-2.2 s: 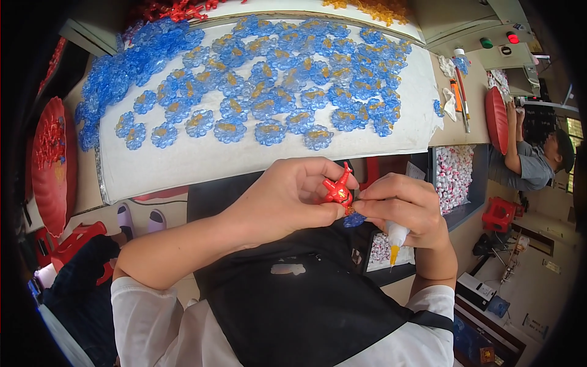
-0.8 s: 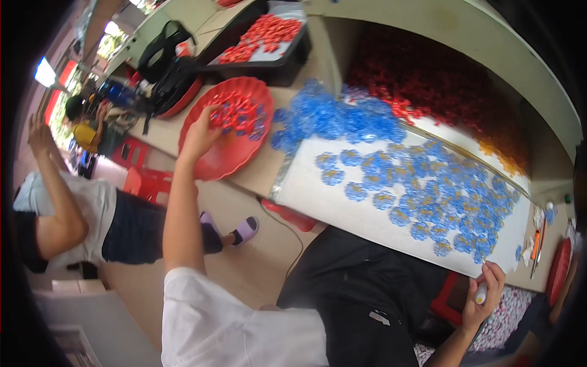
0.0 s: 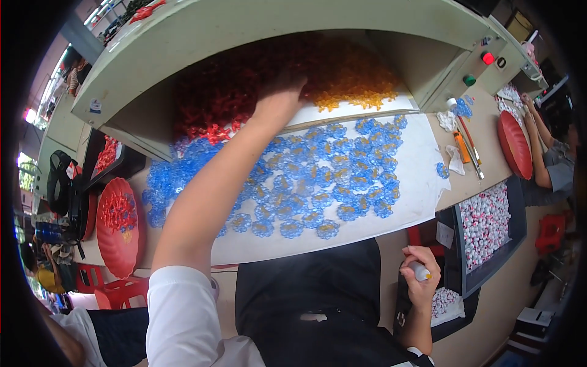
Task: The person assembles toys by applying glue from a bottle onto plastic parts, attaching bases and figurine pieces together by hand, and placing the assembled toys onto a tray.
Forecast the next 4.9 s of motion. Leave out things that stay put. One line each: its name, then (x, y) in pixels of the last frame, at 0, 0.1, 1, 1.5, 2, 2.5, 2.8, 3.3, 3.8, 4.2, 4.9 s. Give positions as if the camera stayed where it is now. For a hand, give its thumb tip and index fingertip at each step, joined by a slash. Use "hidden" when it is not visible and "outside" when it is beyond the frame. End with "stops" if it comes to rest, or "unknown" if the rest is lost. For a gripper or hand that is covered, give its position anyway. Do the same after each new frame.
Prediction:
white glue bottle with yellow nozzle: (419, 272) (419, 268) (418, 276) (383, 300) (386, 301) (385, 297) (395, 292) (418, 175) (424, 183) (382, 250) (384, 273)
red plastic figurine: hidden hidden (330, 248) (328, 260) (330, 262) (332, 261) (331, 257) (307, 251) (313, 245) (332, 248) (327, 264)
blue flower-shaped base: hidden hidden hidden hidden hidden hidden hidden hidden (402, 179) (365, 250) (356, 270)
left hand: (302, 97)/(304, 79) (298, 96)/(297, 80) (331, 257)/(334, 239) (329, 270)/(331, 253) (329, 271)/(330, 252) (327, 264)/(331, 253) (321, 259)/(330, 250) (299, 252)/(306, 242) (307, 247)/(314, 238) (323, 247)/(333, 240) (319, 261)/(328, 255)
right hand: (397, 270)/(409, 250) (398, 266)/(410, 246) (405, 289)/(427, 263) (360, 317)/(392, 294) (359, 316)/(391, 294) (361, 311)/(393, 292) (372, 304)/(406, 286) (399, 177)/(407, 163) (403, 187)/(400, 175) (357, 259)/(357, 241) (353, 273)/(357, 257)

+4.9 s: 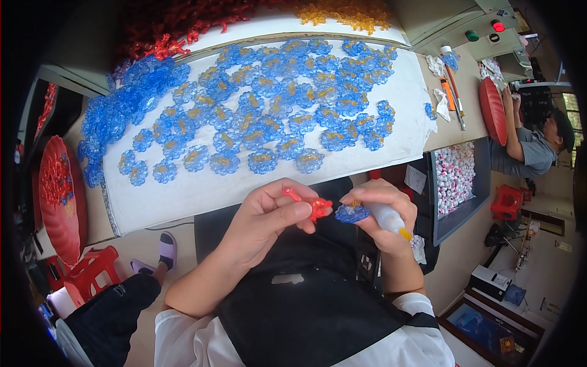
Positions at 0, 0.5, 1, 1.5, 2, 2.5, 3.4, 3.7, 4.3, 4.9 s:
white glue bottle with yellow nozzle: (387, 217) (387, 234) (385, 234) (388, 244) (384, 252) (383, 242) (387, 234) (378, 238) (356, 245) (372, 231)
red plastic figurine: (314, 207) (317, 217) (321, 219) (323, 220) (330, 219) (329, 211) (330, 210) (323, 208) (312, 205) (318, 202)
blue flower-shaped base: (351, 214) (344, 226) (343, 228) (345, 233) (347, 240) (345, 234) (346, 232) (339, 232) (329, 230) (335, 224)
left hand: (305, 204)/(313, 196) (311, 211)/(320, 206) (316, 214)/(323, 209) (326, 215)/(330, 210) (336, 216)/(335, 217) (336, 230)/(340, 209) (337, 228)/(341, 211) (330, 230)/(337, 209) (314, 225)/(325, 204) (324, 222)/(332, 201)
right hand: (346, 218)/(353, 197) (346, 225)/(348, 212) (346, 227)/(346, 213) (353, 232)/(349, 220) (361, 235)/(353, 227) (359, 231)/(354, 221) (355, 229)/(353, 220) (352, 230)/(349, 222) (346, 228)/(340, 218) (344, 221)/(339, 211)

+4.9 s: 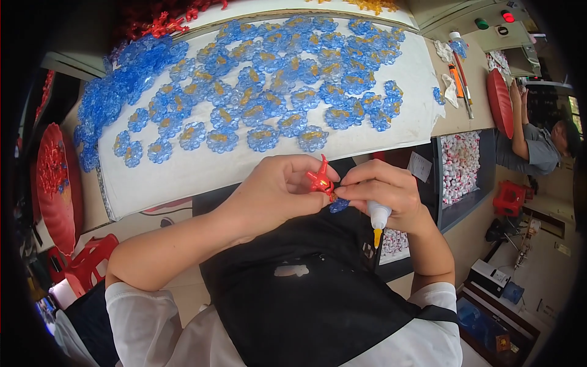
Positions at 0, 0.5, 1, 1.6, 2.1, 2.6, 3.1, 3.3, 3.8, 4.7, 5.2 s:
white glue bottle with yellow nozzle: (379, 214) (371, 214) (361, 191) (378, 180) (388, 199) (366, 194) (364, 188) (372, 189) (394, 184) (391, 229) (383, 226)
red plastic figurine: (321, 182) (311, 180) (59, 200) hidden hidden hidden hidden hidden hidden hidden hidden
blue flower-shaped base: (338, 206) (329, 205) (66, 181) hidden hidden hidden hidden hidden hidden hidden hidden
red plastic figurine: hidden hidden hidden hidden hidden outside (162, 19) (234, 127) (301, 160) (305, 174) (305, 175)
left hand: (327, 202)/(336, 181) (319, 199)/(330, 179) (69, 201)/(60, 188) (51, 203)/(42, 187) (217, 3)/outside outside (164, 6)/outside (210, 114)/(233, 94) (293, 157)/(307, 138) (306, 191)/(298, 147) (307, 194)/(297, 147)
right hand: (348, 203)/(343, 191) (342, 201)/(335, 189) (322, 174)/(327, 156) (345, 173)/(350, 151) (362, 192)/(379, 161) (348, 197)/(365, 157) (346, 191)/(361, 152) (357, 196)/(371, 170) (380, 203)/(395, 162) (358, 248)/(399, 219) (352, 243)/(391, 216)

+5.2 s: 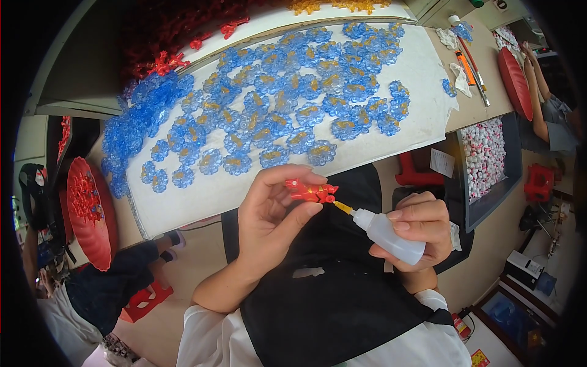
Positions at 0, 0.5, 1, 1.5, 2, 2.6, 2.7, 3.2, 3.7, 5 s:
white glue bottle with yellow nozzle: (391, 237) (390, 238) (399, 236) (423, 203) (411, 63) (436, 123) (437, 143) (438, 200) (408, 210) (410, 228)
red plastic figurine: (314, 193) (315, 193) (316, 193) (289, 179) (259, 173) (289, 173) (301, 173) (328, 183) (332, 199) (334, 210)
blue flower-shaped base: hidden hidden hidden hidden (393, 49) (425, 111) (426, 126) (408, 189) (367, 212) (363, 227)
right hand: (362, 253)/(396, 227) (363, 255)/(396, 229) (369, 249)/(407, 226) (399, 211)/(436, 190) (407, 64)/(403, 49) (426, 124)/(426, 105) (423, 141)/(427, 118) (407, 188)/(415, 170) (367, 213)/(365, 196) (369, 221)/(365, 209)

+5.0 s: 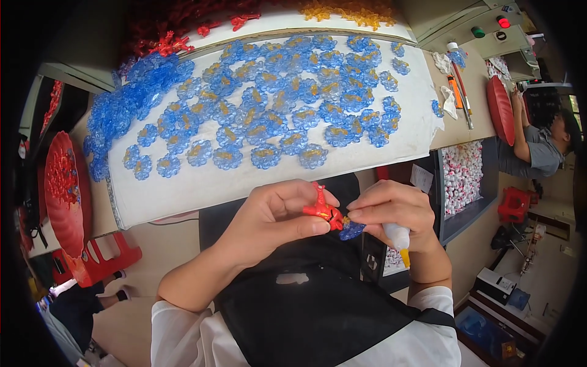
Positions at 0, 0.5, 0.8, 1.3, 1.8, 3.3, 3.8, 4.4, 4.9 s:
white glue bottle with yellow nozzle: (397, 234) (399, 246) (399, 241) (392, 234) (386, 227) (387, 184) (394, 198) (398, 196) (406, 196)
red plastic figurine: (325, 212) (331, 214) (337, 208) (330, 200) (321, 196) hidden hidden hidden hidden
blue flower-shaped base: (351, 230) (351, 239) (356, 232) (348, 225) (341, 221) hidden hidden hidden hidden
red plastic figurine: (242, 21) (242, 21) (242, 21) (242, 21) (242, 21) (242, 21) (242, 21) (252, 26) (285, 136)
left hand: (326, 224)/(332, 200) (330, 224)/(337, 206) (339, 222)/(345, 204) (332, 220)/(341, 193) (325, 216)/(335, 189) (61, 210)/(49, 203) (220, 33)/(222, 22) (248, 38)/(246, 20) (277, 143)/(283, 112)
right hand: (357, 226)/(355, 213) (361, 235)/(356, 224) (368, 232)/(362, 219) (359, 223)/(353, 212) (352, 215)/(343, 205) (363, 177)/(368, 155) (385, 210)/(400, 183) (387, 204)/(396, 179) (394, 211)/(412, 177)

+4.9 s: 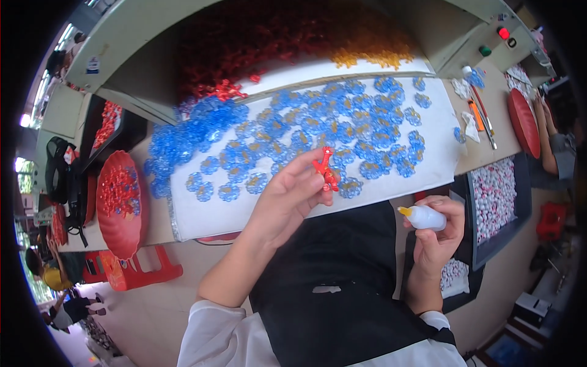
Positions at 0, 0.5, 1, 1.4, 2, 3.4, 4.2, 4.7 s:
white glue bottle with yellow nozzle: (426, 218) (415, 258) (406, 257) (401, 257) (407, 256) (455, 185) (445, 157) (446, 196)
red plastic figurine: (327, 172) (347, 211) (347, 215) (345, 214) hidden (333, 205) (337, 200) (342, 204)
blue flower-shaped base: (422, 100) (422, 100) (422, 100) (422, 100) (422, 100) (422, 100) (438, 143) (440, 177)
left hand: (321, 178)/(325, 153) (346, 223)/(343, 199) stops
right hand: (415, 231)/(431, 202) (392, 276)/(423, 246) (378, 274)/(411, 249) (376, 272)/(408, 249) (380, 271)/(414, 249) (440, 182)/(450, 169) (438, 156)/(440, 144) (443, 192)/(441, 172)

